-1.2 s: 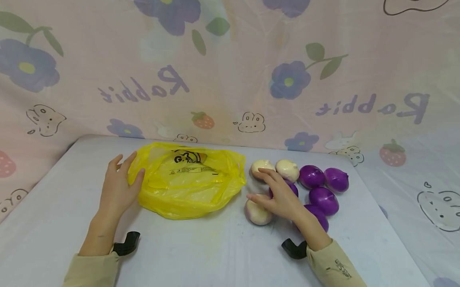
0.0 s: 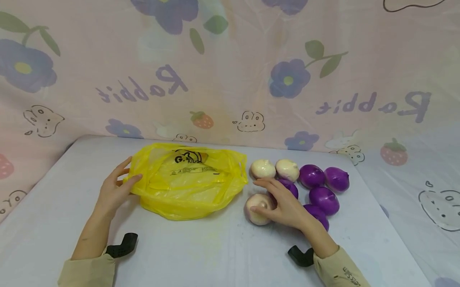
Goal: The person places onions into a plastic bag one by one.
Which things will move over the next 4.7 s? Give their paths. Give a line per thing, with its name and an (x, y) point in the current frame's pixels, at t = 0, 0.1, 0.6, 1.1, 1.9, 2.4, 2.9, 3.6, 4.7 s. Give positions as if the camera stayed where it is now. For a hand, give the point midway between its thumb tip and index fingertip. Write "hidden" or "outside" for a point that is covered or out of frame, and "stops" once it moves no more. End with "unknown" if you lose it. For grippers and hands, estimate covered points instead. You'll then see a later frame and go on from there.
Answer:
pinkish white onion: (259, 210) (259, 210) (259, 209) (260, 203) (262, 182) (251, 165) (226, 158) (215, 167) (210, 172)
right hand: (256, 198) (255, 201) (255, 207) (255, 202) (259, 181) (247, 162) (222, 153) (211, 164) (210, 168)

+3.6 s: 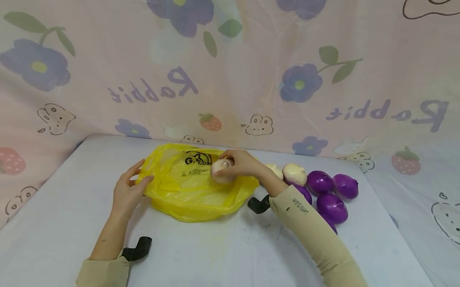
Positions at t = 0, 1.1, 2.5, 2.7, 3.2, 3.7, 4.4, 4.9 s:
white onion: (273, 171) (273, 171) (273, 171) (273, 171) (273, 171) (271, 173) (270, 172) (270, 155)
right hand: (219, 167) (218, 171) (259, 156) (264, 156) (269, 163) (271, 170) (269, 170) (270, 153)

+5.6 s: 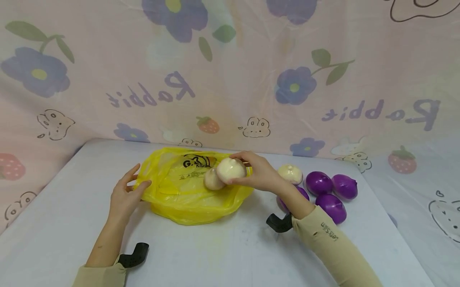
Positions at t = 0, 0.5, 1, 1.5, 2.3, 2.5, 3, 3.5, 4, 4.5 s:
white onion: (231, 171) (216, 189) (212, 197) (215, 196) stops
white onion: (290, 175) (290, 175) (290, 175) (290, 175) (290, 175) (290, 175) (290, 175) (291, 175) (287, 174) (281, 164)
right hand: (231, 170) (215, 189) (210, 196) (213, 192) (248, 171) (259, 169) (281, 166) (288, 164) (285, 171) (279, 160)

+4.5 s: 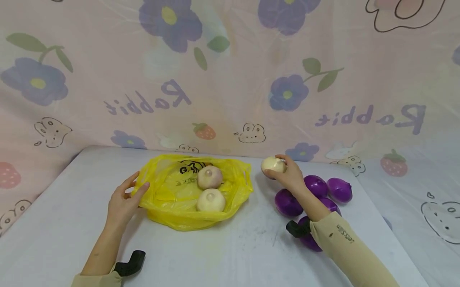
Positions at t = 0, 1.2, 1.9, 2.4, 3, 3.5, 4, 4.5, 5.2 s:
white onion: (273, 167) (229, 159) (203, 167) (185, 179) (171, 191) (166, 196) stops
right hand: (274, 164) (229, 156) (202, 166) (183, 177) (167, 189) (165, 191) (180, 184) (206, 176) (238, 173)

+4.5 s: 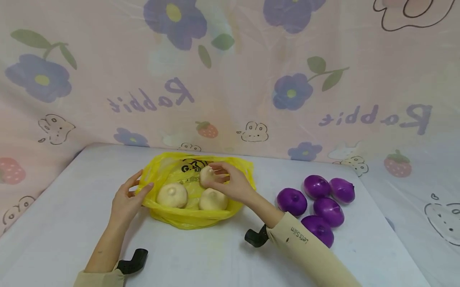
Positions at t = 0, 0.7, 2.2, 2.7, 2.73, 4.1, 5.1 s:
purple onion: (291, 202) (291, 202) (291, 202) (290, 200) (290, 200) (270, 172) (231, 168)
right hand: (208, 175) (241, 172) (282, 190) (286, 197) (286, 197) (267, 169) (228, 167)

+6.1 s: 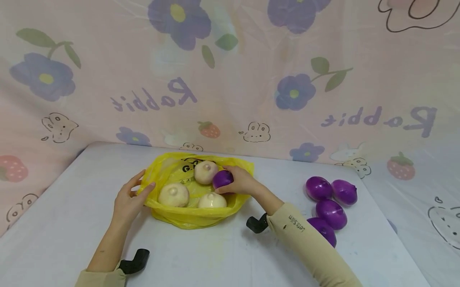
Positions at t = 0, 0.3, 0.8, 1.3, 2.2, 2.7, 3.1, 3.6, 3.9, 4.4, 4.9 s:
right hand: (221, 179) (223, 175) (229, 170) (240, 171) (266, 169) (289, 171) (302, 175) (315, 181) (322, 185) (326, 195) (327, 206)

